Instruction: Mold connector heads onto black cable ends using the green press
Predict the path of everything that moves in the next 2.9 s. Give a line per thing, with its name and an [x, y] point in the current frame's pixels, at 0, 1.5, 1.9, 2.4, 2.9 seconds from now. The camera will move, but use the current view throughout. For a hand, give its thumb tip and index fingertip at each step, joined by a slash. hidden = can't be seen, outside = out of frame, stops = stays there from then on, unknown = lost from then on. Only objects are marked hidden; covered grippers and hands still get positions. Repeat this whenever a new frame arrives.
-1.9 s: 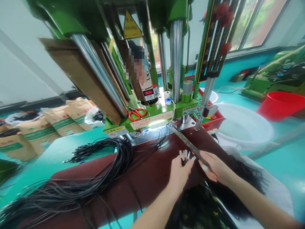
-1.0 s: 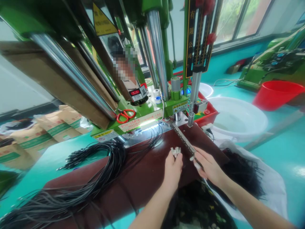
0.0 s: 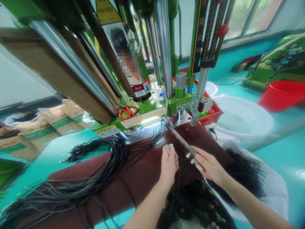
metal connector holder bar: [183, 141] [179, 148] [179, 147] [177, 148] [176, 148]
small bunch of black cables with metal plugs: [173, 169] [172, 171] [170, 171] [170, 173] [166, 173]
left hand: [177, 147]/[176, 154] [176, 148]/[175, 157] [164, 145]/[167, 152] [170, 148]/[168, 158] [157, 143]/[160, 152]
right hand: [195, 153]/[188, 147] [191, 159]/[185, 151] [192, 156]/[186, 151] [192, 158]/[185, 152] [191, 157]/[184, 151]

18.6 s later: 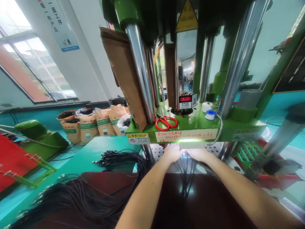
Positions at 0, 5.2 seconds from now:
left hand: [186, 148]/[183, 144] [48, 180]/[30, 199]
right hand: [186, 147]/[186, 149] [121, 175]/[114, 164]

